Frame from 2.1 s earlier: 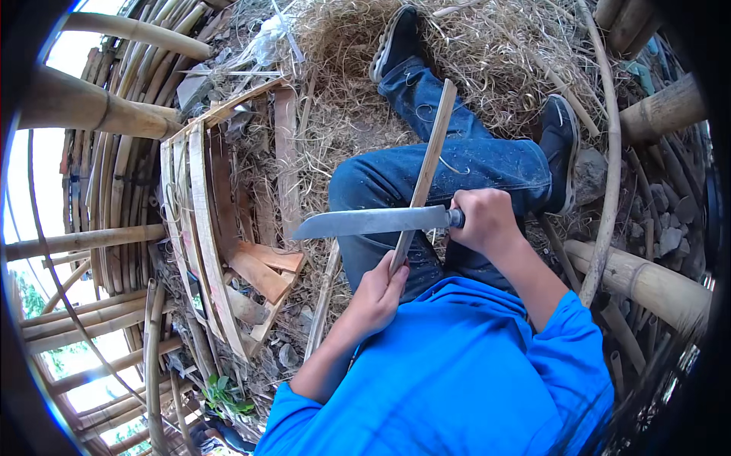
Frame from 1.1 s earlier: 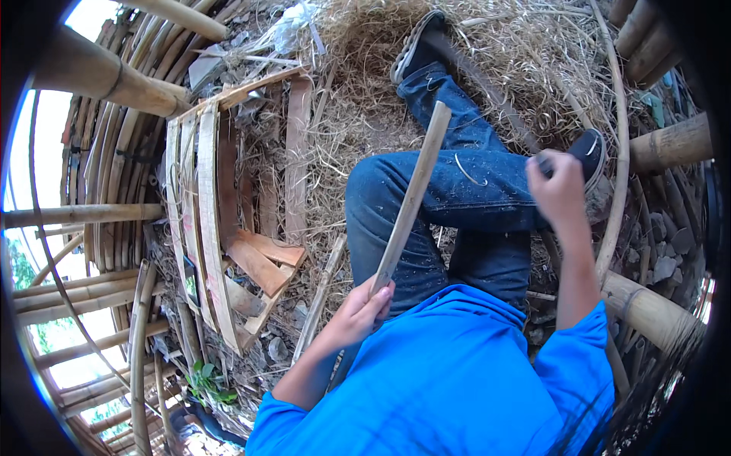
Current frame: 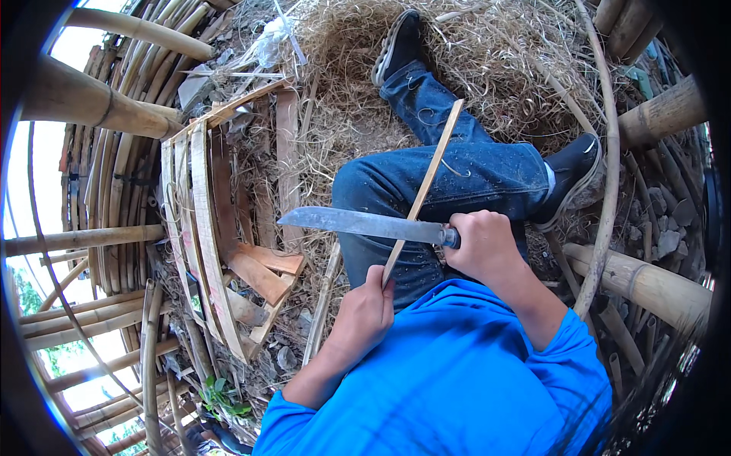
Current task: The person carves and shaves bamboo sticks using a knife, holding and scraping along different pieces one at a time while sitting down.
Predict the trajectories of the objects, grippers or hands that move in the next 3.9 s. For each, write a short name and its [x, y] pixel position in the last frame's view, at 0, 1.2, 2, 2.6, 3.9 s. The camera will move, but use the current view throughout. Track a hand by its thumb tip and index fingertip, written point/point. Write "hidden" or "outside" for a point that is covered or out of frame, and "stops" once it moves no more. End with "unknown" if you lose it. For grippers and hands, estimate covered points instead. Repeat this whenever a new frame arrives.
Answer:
flat bamboo strip: [424, 190] [438, 175] [434, 187] [432, 203] [432, 188]
large steel knife with dark handle: [372, 226] [400, 205] [388, 210] [469, 130] [399, 213]
left hand: [390, 278]/[385, 276] [401, 262]/[395, 259] [403, 271]/[399, 270] [407, 280]/[404, 281] [405, 272]/[404, 260]
right hand: [448, 236]/[454, 229] [470, 213]/[475, 207] [460, 219]/[469, 218] [493, 178]/[497, 177] [469, 223]/[476, 218]

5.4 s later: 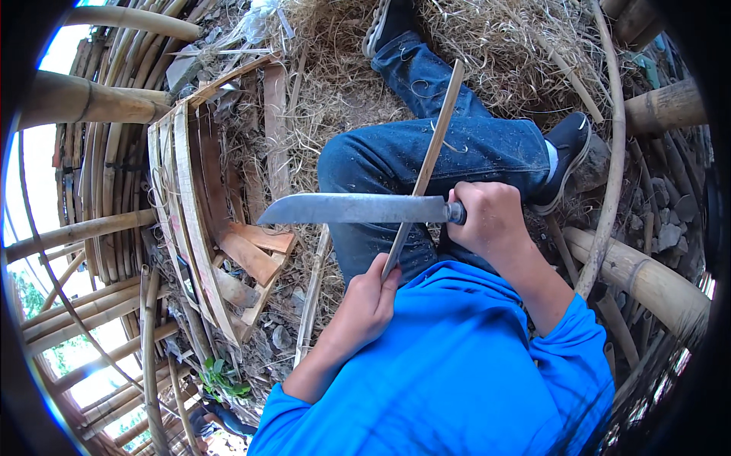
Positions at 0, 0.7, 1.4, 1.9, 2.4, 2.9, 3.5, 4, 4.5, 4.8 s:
flat bamboo strip: [427, 169] [385, 182] [416, 170] [407, 179] [390, 165] [402, 165] [409, 181] [411, 170] [418, 191] [425, 170]
large steel knife with dark handle: [365, 209] [555, 108] [369, 198] [413, 97] [459, 88] [362, 192] [511, 87] [366, 199] [494, 104] [385, 182]
left hand: [397, 267]/[397, 266] [370, 279]/[375, 286] [390, 269]/[391, 273] [383, 274]/[385, 282] [372, 255]/[375, 270] [380, 258]/[375, 254] [384, 274]/[378, 269] [383, 261]/[377, 255] [383, 281]/[379, 277] [388, 265]/[382, 259]
right hand: [449, 208]/[459, 201] [553, 124]/[556, 131] [449, 196]/[456, 188] [489, 109]/[493, 111] [494, 141]/[505, 149] [440, 200]/[450, 194] [526, 125]/[532, 134] [445, 214]/[454, 209] [527, 145]/[533, 151] [463, 211]/[471, 209]

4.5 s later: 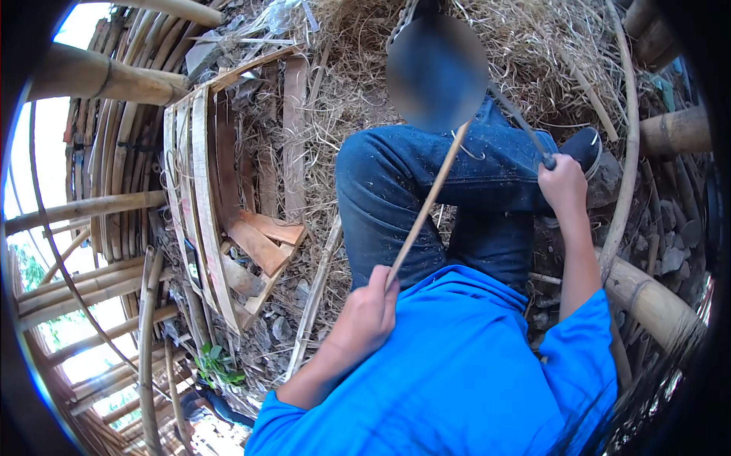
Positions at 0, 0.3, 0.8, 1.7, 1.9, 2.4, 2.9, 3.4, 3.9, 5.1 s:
flat bamboo strip: [434, 194] [443, 173] [429, 187] [444, 181] [442, 185] [431, 190] [436, 182] [431, 194] [389, 179] [391, 181]
large steel knife with dark handle: [514, 114] [402, 182] [454, 117] [383, 212] [397, 201] [545, 131] [387, 188] [448, 115] [577, 141] [594, 113]
left hand: [393, 280]/[389, 275] [399, 265]/[393, 258] [395, 276]/[390, 269] [403, 279]/[404, 278] [404, 276]/[403, 276] [394, 278]/[401, 283] [403, 273]/[406, 273] [397, 278]/[402, 277] [366, 262]/[377, 271] [374, 281]/[378, 284]
right hand: [542, 158]/[548, 163] [476, 217]/[484, 215] [507, 166]/[513, 170] [462, 226]/[468, 219] [474, 204]/[480, 201] [551, 161]/[553, 166] [464, 204]/[474, 199] [506, 144]/[513, 146] [571, 150]/[575, 158] [588, 121]/[590, 128]

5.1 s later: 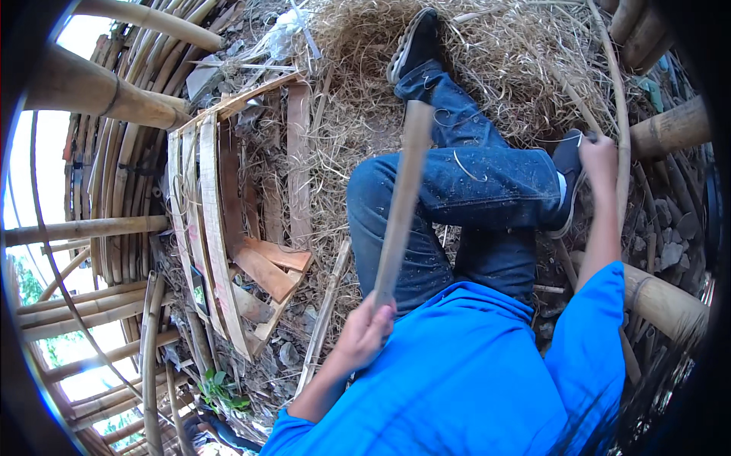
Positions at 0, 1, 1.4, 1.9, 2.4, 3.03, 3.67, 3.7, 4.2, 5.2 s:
flat bamboo strip: [402, 207] [447, 186] [486, 216] [444, 185] [456, 182] [450, 180] [446, 188] [445, 187] [447, 189] [444, 195]
large steel knife with dark handle: [585, 128] [409, 208] [528, 103] [420, 202] [442, 175] [435, 186] [525, 111] [515, 134] [416, 194] [387, 215]
left hand: [390, 303]/[393, 306] [417, 279]/[414, 280] [436, 301]/[427, 299] [422, 276]/[422, 281] [424, 277]/[415, 278] [425, 283]/[423, 294] [421, 284]/[422, 291] [421, 281]/[422, 290] [419, 277]/[418, 281] [416, 282]/[415, 297]
right hand: [580, 136]/[582, 143] [469, 221]/[477, 215] [547, 141]/[553, 147] [478, 227]/[490, 228] [509, 188]/[516, 185] [492, 214]/[502, 218] [538, 173]/[542, 182] [529, 183]/[534, 193] [481, 208]/[488, 198] [460, 231]/[469, 226]

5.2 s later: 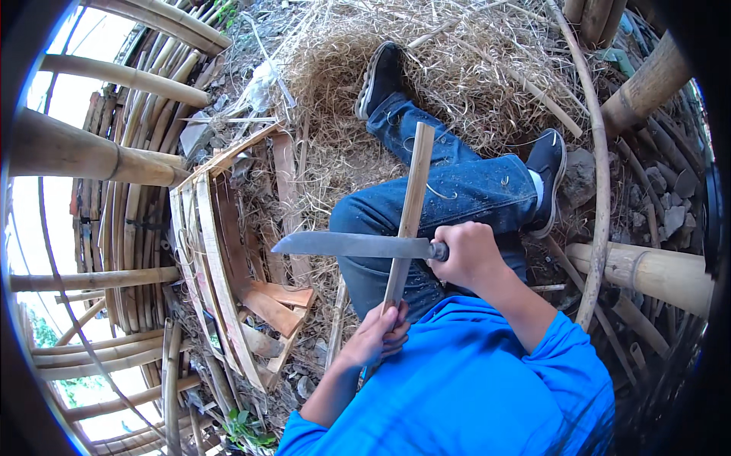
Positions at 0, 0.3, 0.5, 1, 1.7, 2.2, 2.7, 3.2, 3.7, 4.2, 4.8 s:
flat bamboo strip: [410, 219] [412, 229] [403, 232] [418, 215] [422, 244] [419, 219] [411, 236] [410, 225] [417, 232] [426, 247] [431, 245]
large steel knife with dark handle: [362, 245] [401, 173] [517, 116] [364, 246] [495, 128] [381, 227] [414, 199] [416, 174] [390, 218] [420, 172] [411, 226]
left hand: [394, 302]/[397, 316] [402, 313]/[404, 318] [395, 312]/[398, 320] [399, 296]/[396, 302] [397, 323]/[392, 321] [398, 305]/[402, 315] [393, 312]/[388, 312] [393, 308]/[396, 314] [396, 313]/[394, 316] [404, 323]/[400, 325] [405, 326]/[400, 332]
right hand: [433, 249]/[441, 243] [467, 196]/[470, 192] [530, 157]/[534, 163] [438, 253]/[447, 250] [523, 162]/[530, 168] [442, 248]/[452, 246] [472, 215]/[481, 214] [449, 224]/[466, 218] [450, 252]/[464, 234] [468, 225]/[478, 216] [477, 243]/[487, 229]

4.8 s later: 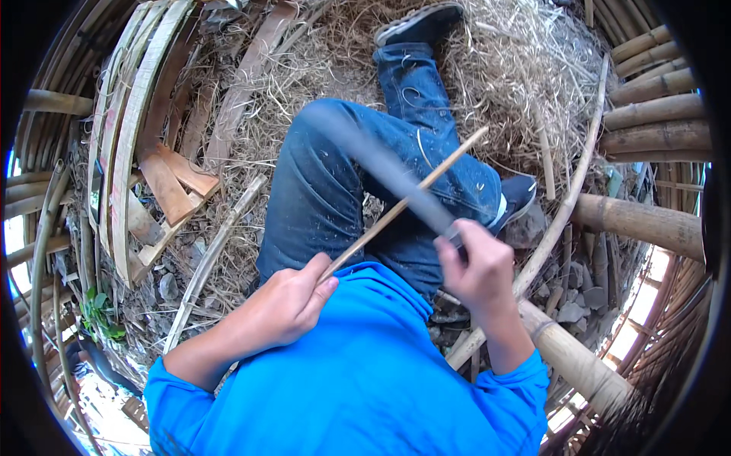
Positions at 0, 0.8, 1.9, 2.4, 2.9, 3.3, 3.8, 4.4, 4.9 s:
flat bamboo strip: [403, 203] [403, 197] [393, 208] [391, 212] [388, 214] [381, 203] [382, 208] [384, 220] [391, 218]
large steel knife with dark handle: [388, 171] [393, 172] [404, 177] [423, 160] [444, 140] [367, 187] [364, 191] [422, 154] [410, 144]
left hand: [333, 278]/[322, 281] [328, 279]/[322, 284] [322, 292]/[316, 299] [323, 295]/[315, 296] [318, 293]/[312, 294] [317, 283]/[312, 285] [320, 286]/[315, 288] [320, 290]/[316, 294] [321, 296]/[315, 300]
right hand: [447, 228]/[462, 220] [444, 241]/[464, 236] [454, 227]/[473, 230] [452, 222]/[473, 223] [461, 210]/[480, 213] [422, 247]/[444, 243] [426, 241]/[449, 239] [437, 229]/[458, 229] [450, 223]/[469, 224]

